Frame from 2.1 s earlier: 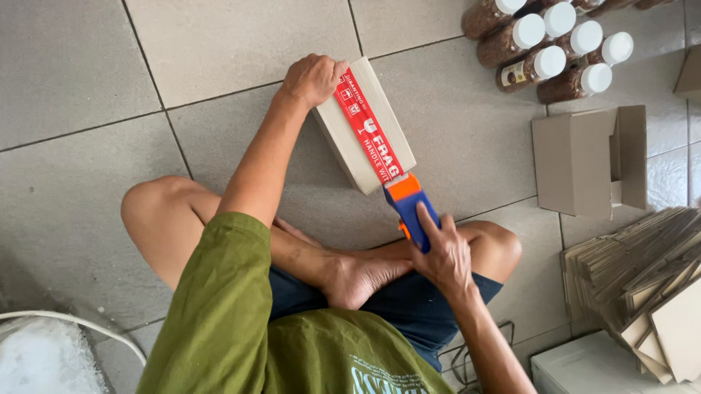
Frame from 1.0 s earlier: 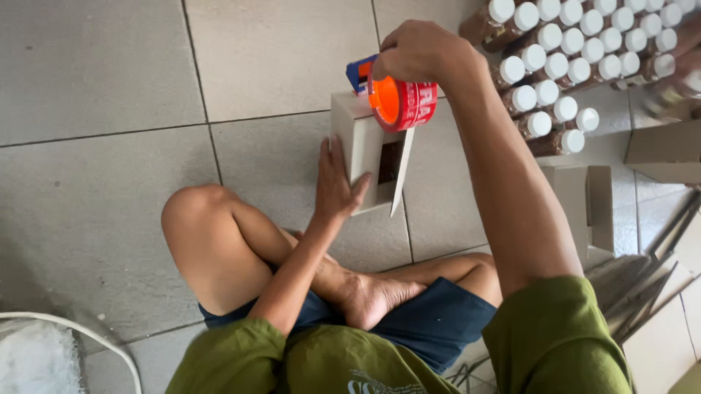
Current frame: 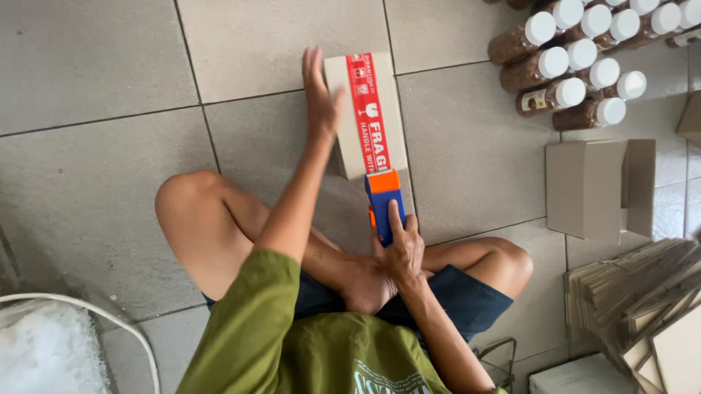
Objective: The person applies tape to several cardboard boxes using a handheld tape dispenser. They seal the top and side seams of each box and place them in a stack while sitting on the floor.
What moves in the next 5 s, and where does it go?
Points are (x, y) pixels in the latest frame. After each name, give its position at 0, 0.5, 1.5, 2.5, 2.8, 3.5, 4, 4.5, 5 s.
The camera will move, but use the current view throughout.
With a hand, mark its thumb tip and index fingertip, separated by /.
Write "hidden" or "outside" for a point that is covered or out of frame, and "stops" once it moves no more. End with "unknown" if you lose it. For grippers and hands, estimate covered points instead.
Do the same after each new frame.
blue and orange tape dispenser with red tape: (384, 204) (394, 101) (391, 189) (374, 206) (445, 220) (563, 326) (456, 152) (422, 153) (412, 145)
pale cardboard box: (367, 115) (360, 97) (280, 31) hidden hidden hidden hidden hidden hidden
pale cardboard box: (599, 188) (599, 188) (599, 188) (599, 188) (599, 188) (516, 177) (392, 150) stops
left hand: (350, 79)/(317, 37) (345, 109)/(323, 48) (237, 42)/(187, 2) unknown
right hand: (376, 237)/(395, 207) (397, 135)/(408, 84) (396, 194)/(396, 167) (380, 217)/(389, 187) (446, 244)/(475, 217) (542, 343)/(591, 353) (451, 178)/(484, 150) (421, 188)/(442, 155) (412, 185)/(424, 148)

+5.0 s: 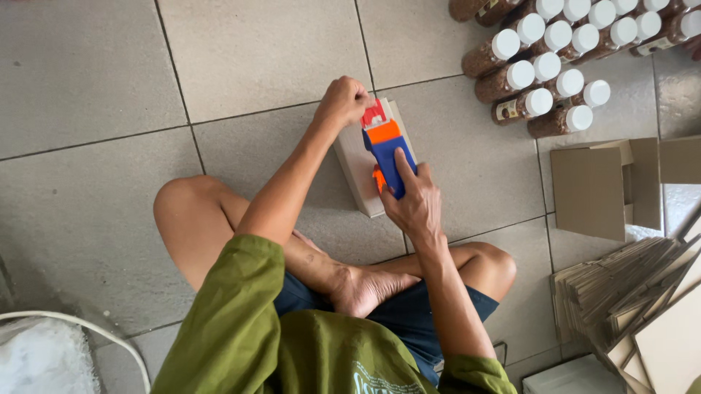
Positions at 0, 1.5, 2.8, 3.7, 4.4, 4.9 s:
blue and orange tape dispenser with red tape: (388, 156) (385, 125) (329, 60) (373, 218) (345, 97) (356, 142)
pale cardboard box: (370, 159) (353, 137) (352, 150) (349, 129) (327, 84) (331, 69)
left hand: (380, 106)/(377, 110) (328, 103)/(321, 93) (351, 150)/(362, 144) (316, 110)/(316, 89) (332, 125)/(309, 63) (343, 114)/(312, 48)
right hand: (390, 195)/(399, 160) (393, 170)/(394, 120) (314, 53)/(335, 53) (366, 252)/(382, 218) (347, 136)/(356, 86) (358, 159)/(357, 118)

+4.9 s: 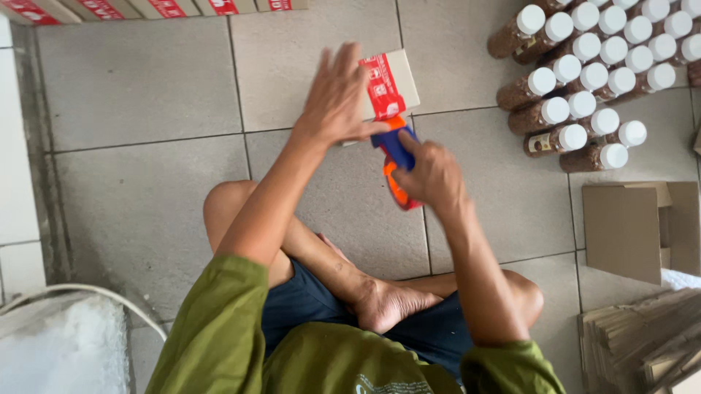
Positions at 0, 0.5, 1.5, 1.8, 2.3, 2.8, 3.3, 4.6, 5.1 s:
blue and orange tape dispenser with red tape: (399, 159) (402, 202) (451, 257) (561, 297) (636, 253) (452, 241) (490, 190) (391, 182) (423, 209)
pale cardboard box: (378, 93) (285, 35) hidden hidden hidden hidden hidden hidden hidden
brown cardboard box: (640, 230) (640, 230) (640, 230) (640, 230) (659, 229) (489, 208) (389, 191) (379, 185) (385, 155)
left hand: (389, 132)/(368, 73) (244, 47)/(219, 56) unknown
right hand: (400, 174)/(401, 137) (400, 208)/(404, 185) (449, 270)/(475, 250) (541, 314)/(587, 317) (619, 272)/(657, 246) (457, 265)/(470, 235) (486, 233)/(503, 194) (397, 213)/(395, 180) (426, 244)/(426, 204)

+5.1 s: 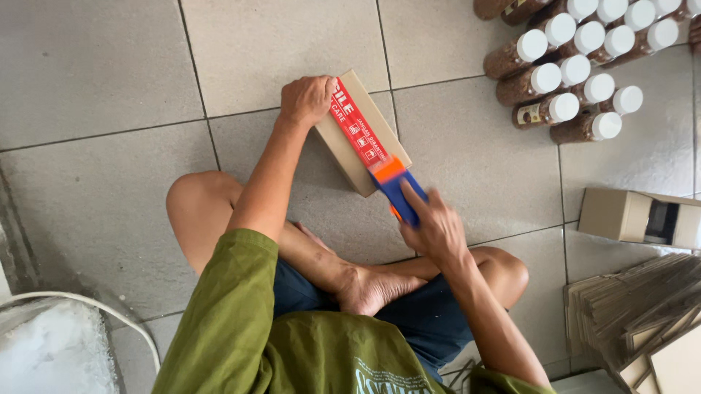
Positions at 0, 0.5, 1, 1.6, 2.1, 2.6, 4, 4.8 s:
blue and orange tape dispenser with red tape: (399, 192) (391, 200) (339, 82) (346, 116) (372, 203) (351, 111) (435, 260) (566, 326)
brown cardboard box: (359, 132) (350, 148) (325, 116) (333, 117) (341, 118) (333, 98) hidden hidden
left hand: (336, 86)/(334, 94) (312, 106)/(315, 121) (337, 154)/(282, 106) (338, 141)/(348, 121) (323, 101)/(302, 68) (311, 122)/(292, 69) outside (285, 165)/(284, 143)
right hand: (404, 228)/(402, 186) (394, 241)/(398, 202) (339, 101)/(334, 60) (342, 130)/(349, 103) (367, 232)/(376, 201) (354, 158)/(359, 107) (439, 279)/(459, 252) (646, 238)/(687, 273)

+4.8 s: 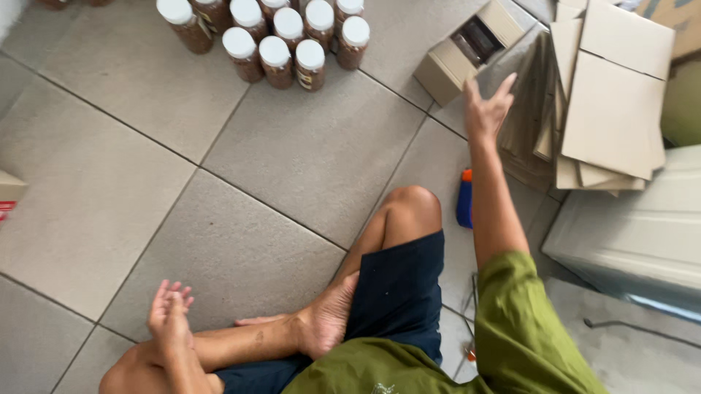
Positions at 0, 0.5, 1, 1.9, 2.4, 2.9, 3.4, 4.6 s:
blue and orange tape dispenser with red tape: (466, 199) (466, 199) (466, 199) (204, 249) (181, 267) (157, 255) (276, 257) (60, 261)
brown cardboard box: (469, 51) (352, 151) (227, 243) (180, 254) (175, 263) (193, 252) (186, 233) (178, 262)
left hand: (176, 298)/(161, 284) (224, 262)/(214, 240) (233, 250)/(226, 229) (159, 242)/(175, 227) (137, 213)/(143, 227) (145, 215)/(154, 217) (135, 207)/(146, 227) (189, 262)/(176, 242)
right hand: (463, 81)/(517, 74) (375, 189)/(372, 164) (380, 222)/(373, 191) (242, 227)/(232, 218) (226, 277)/(202, 232) (190, 257)/(180, 231) (305, 272)/(284, 241) (69, 248)/(81, 220)

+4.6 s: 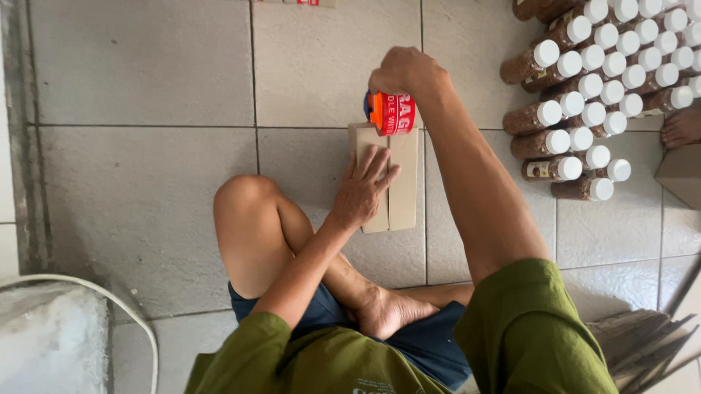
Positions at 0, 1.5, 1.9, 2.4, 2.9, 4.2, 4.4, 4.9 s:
blue and orange tape dispenser with red tape: (390, 111) (415, 183) (408, 187) (426, 232) (447, 238) (528, 196) (415, 188) (390, 199)
brown cardboard box: (384, 177) (384, 124) (386, 113) outside hidden hidden hidden hidden
brown cardboard box: (681, 175) (681, 175) (681, 175) (681, 175) (681, 175) (409, 197) (389, 194) (367, 194)
left hand: (378, 181)/(400, 166) (386, 164)/(374, 108) (394, 152)/(392, 89) outside unknown
right hand: (379, 101)/(392, 91) (406, 216)/(417, 174) (404, 201)/(408, 172) (432, 245)/(443, 221) (437, 260)/(463, 238) (494, 225)/(534, 211) (399, 214)/(423, 186) (381, 232)/(401, 203)

